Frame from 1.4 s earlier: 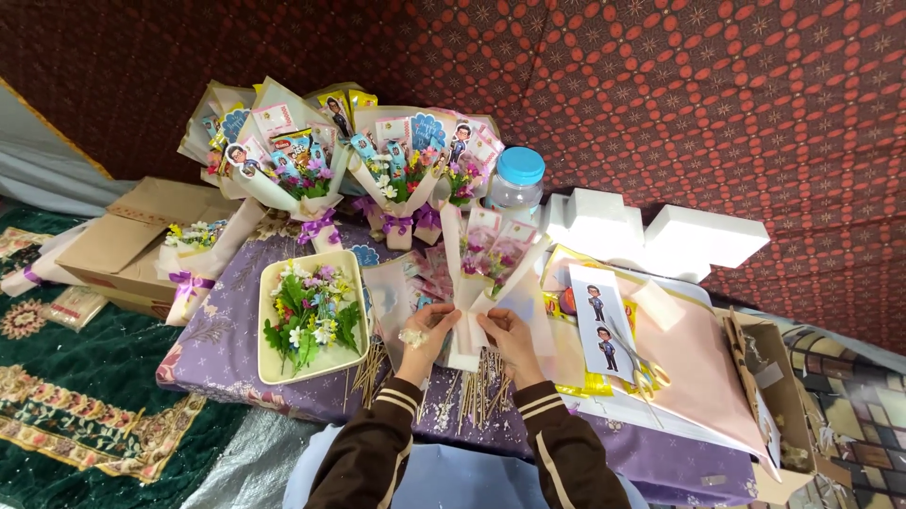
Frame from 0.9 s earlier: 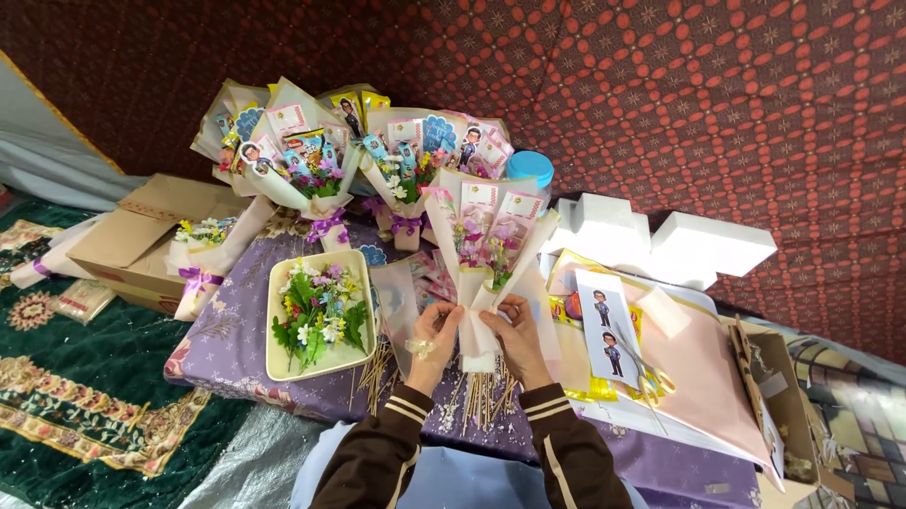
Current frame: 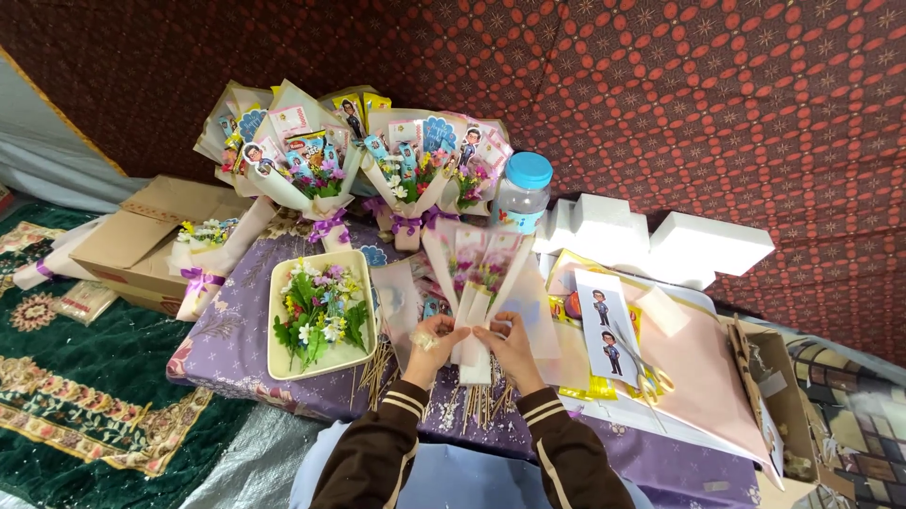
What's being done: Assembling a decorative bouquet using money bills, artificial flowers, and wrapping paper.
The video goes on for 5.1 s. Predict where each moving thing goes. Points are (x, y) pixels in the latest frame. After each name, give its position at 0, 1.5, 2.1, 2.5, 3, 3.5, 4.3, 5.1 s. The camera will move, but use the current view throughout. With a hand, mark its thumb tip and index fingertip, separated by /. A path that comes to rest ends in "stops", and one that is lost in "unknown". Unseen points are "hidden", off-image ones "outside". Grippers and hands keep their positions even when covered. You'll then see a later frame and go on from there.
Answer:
left hand: (469, 330)/(459, 330) (467, 314)/(465, 308) (465, 317)/(461, 310) (462, 317)/(462, 317) (468, 320)/(457, 315) (467, 320)/(465, 321) (464, 341)/(454, 333) (473, 340)/(456, 335)
right hand: (476, 327)/(499, 316) (479, 318)/(490, 312) (480, 321)/(497, 304) (480, 323)/(490, 309) (483, 322)/(494, 308) (483, 321)/(489, 316) (475, 341)/(485, 337) (487, 342)/(493, 336)

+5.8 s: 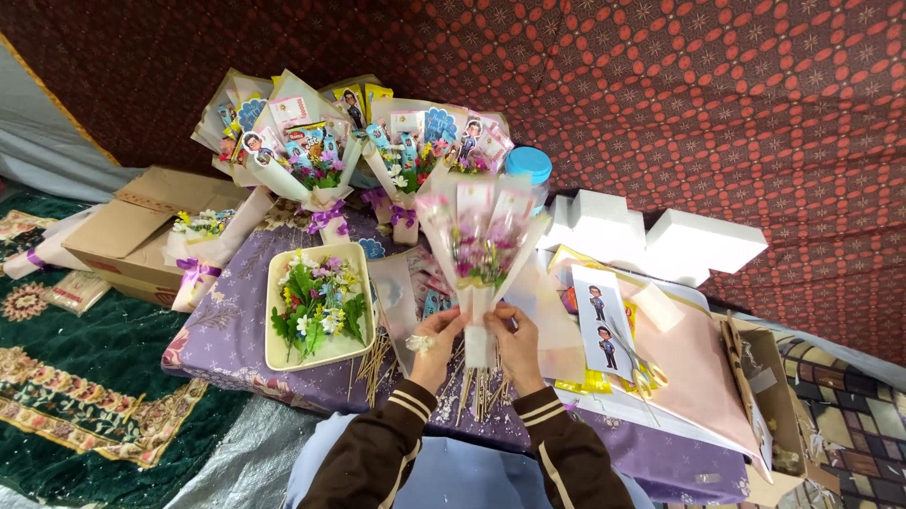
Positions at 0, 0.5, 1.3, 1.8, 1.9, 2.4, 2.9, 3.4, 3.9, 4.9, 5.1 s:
money and flower bouquet: (480, 257) (494, 238) (490, 242) (488, 242) (486, 243) (489, 244) (497, 247) (492, 247) (492, 244) (483, 241) (484, 240)

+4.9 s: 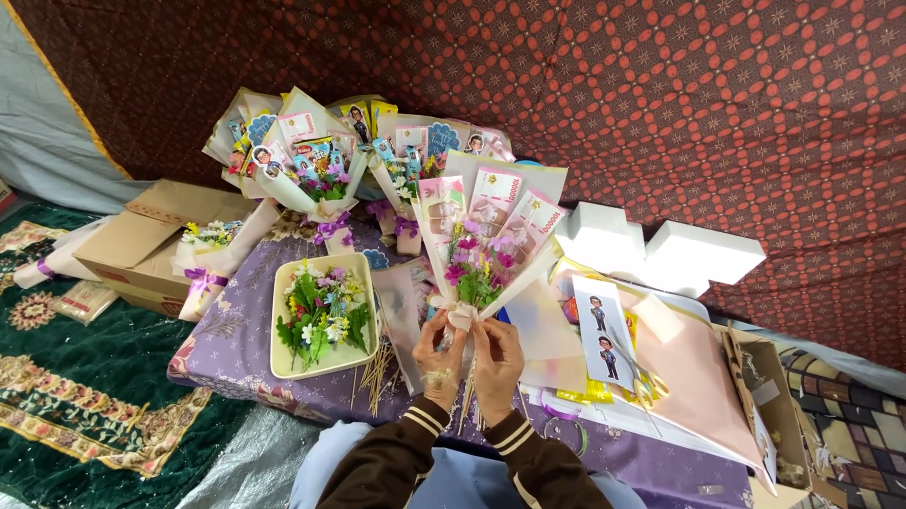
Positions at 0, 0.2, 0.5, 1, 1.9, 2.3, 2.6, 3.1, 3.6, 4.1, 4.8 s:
money and flower bouquet: (481, 250) (483, 249) (493, 253) (486, 249) (448, 252) (462, 249) (469, 248) (479, 254) (476, 262) (488, 274) (487, 275)
small folded wrapping paper piece: (460, 312) (463, 312) (471, 317) (462, 315) (437, 291) (446, 288) (449, 290) (443, 292) stops
translucent wrapping paper sheet: (544, 331) (544, 331) (544, 331) (544, 331) (537, 321) (545, 306) (544, 302) (546, 307) stops
blue tape dispenser: hidden hidden hidden hidden (511, 322) (511, 322) (511, 322) (493, 329) (496, 306) (510, 311) (505, 299)
left hand: (467, 324)/(451, 317) (468, 321)/(452, 315) (444, 329)/(448, 309) (464, 330)/(453, 322) (442, 296)/(434, 300) (455, 297)/(446, 300) (457, 299)/(450, 304) (456, 304)/(450, 311) (447, 310)/(449, 316) stops
right hand: (475, 328)/(475, 328) (471, 331)/(479, 324) (481, 332)/(491, 327) (474, 329)/(481, 327) (553, 334)/(560, 329) (530, 353)/(542, 333) (530, 338)/(523, 307) (508, 340)/(503, 311) (486, 317)/(486, 313) (480, 323)/(485, 330) (488, 326)/(482, 318)

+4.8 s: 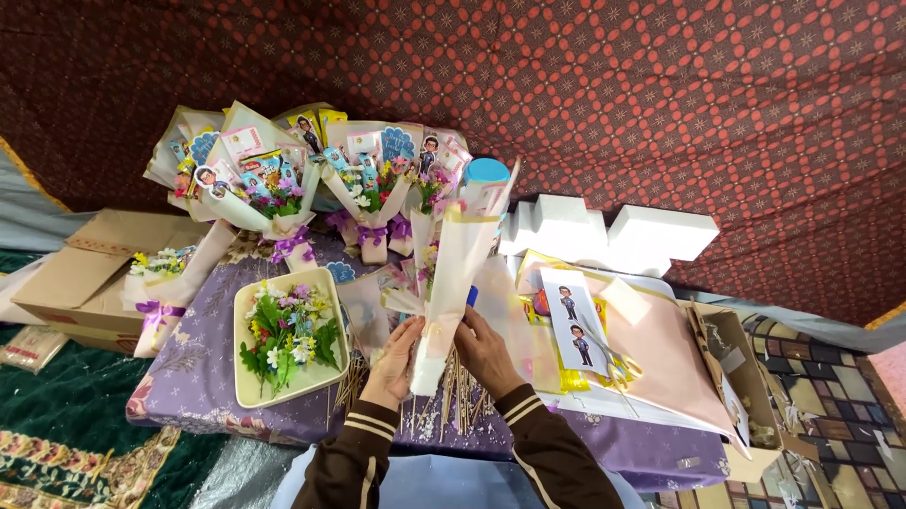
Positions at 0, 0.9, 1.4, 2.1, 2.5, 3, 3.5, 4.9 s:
money and flower bouquet: (453, 276) (493, 299) (485, 290) (443, 263) (453, 269) (451, 271) (453, 266) (433, 259)
small folded wrapping paper piece: (405, 303) (418, 320) (410, 315) (395, 303) (420, 300) (423, 304) (423, 302) (407, 297)
blue tape dispenser: (471, 298) hidden hidden (462, 318) (460, 338) (431, 356) stops
left hand: (420, 320)/(419, 324) (423, 352)/(421, 332) (420, 344)/(414, 323) (409, 321)/(411, 315) (428, 313)/(417, 315) (430, 310)/(419, 315) (435, 318)/(421, 319) (417, 311)/(405, 315)
right hand: (457, 328)/(450, 321) (485, 333)/(481, 319) (492, 328)/(481, 316) (483, 316)/(492, 321) (462, 333)/(486, 316) (455, 337)/(454, 336) (435, 328)/(433, 323) (413, 353)/(425, 335)

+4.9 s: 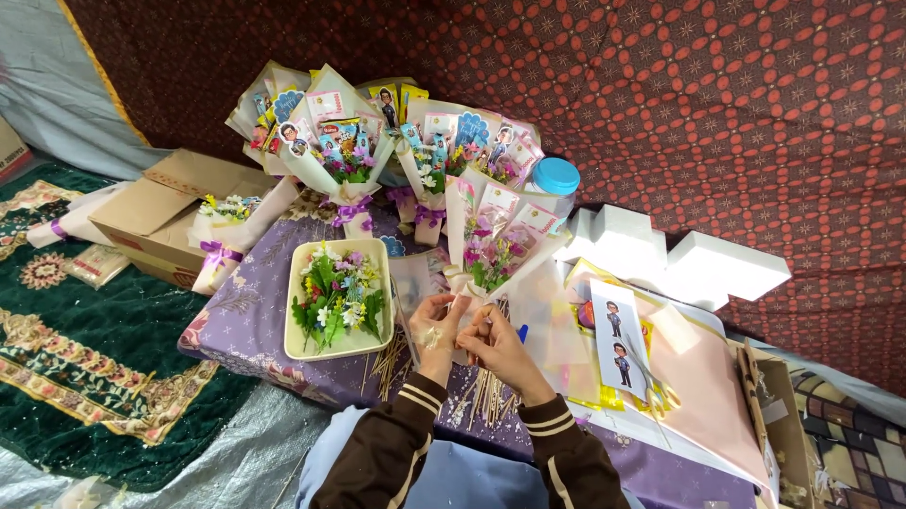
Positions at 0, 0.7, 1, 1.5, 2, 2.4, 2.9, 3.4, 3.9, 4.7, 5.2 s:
money and flower bouquet: (495, 252) (496, 251) (503, 256) (519, 260) (517, 256) (522, 259) (498, 255) (509, 257) (520, 258) (528, 254) (559, 280)
small folded wrapping paper piece: (463, 284) (464, 284) (473, 291) (491, 299) (489, 300) (498, 305) (476, 296) (483, 298) (491, 302) (497, 301) (508, 308)
left hand: (470, 299)/(456, 301) (471, 299)/(456, 300) (480, 305)/(464, 305) (490, 316)/(474, 313) (482, 313)/(468, 313) (485, 315)/(473, 315) (472, 303)/(462, 307) (477, 305)/(466, 307) (482, 303)/(473, 305) (481, 307)/(478, 310) (500, 321)/(495, 318)
right hand: (461, 339)/(476, 324) (468, 332)/(486, 318) (483, 317)/(501, 309) (497, 306)/(517, 302) (493, 311)/(519, 300) (499, 307)/(528, 300) (491, 309)/(524, 298) (487, 308)/(524, 303) (489, 307)/(528, 306) (490, 308)/(533, 301) (513, 324)/(531, 297)

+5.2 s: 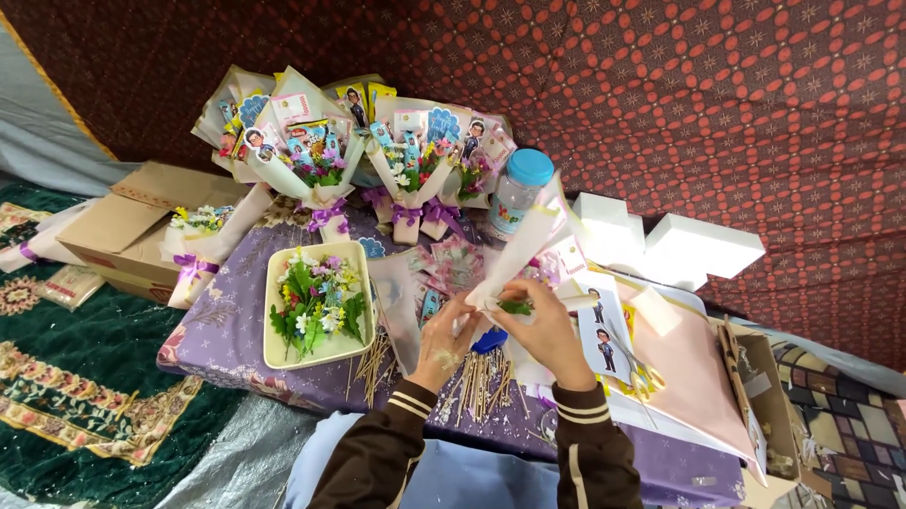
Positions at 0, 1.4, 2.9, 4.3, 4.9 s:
money and flower bouquet: (531, 269) (442, 228) (540, 297) (528, 285) hidden
small folded wrapping paper piece: (483, 301) (416, 268) (466, 316) (478, 302) hidden
translucent wrapping paper sheet: (535, 353) (522, 296) hidden hidden (511, 295)
left hand: (477, 315)/(472, 312) (408, 282)/(404, 288) (460, 329)/(454, 327) (466, 313)/(460, 309) (470, 355)/(464, 351)
right hand: (488, 317)/(503, 288) (517, 316)/(520, 319) (541, 330)/(558, 304) (508, 344)/(519, 320) (513, 353)/(508, 355)

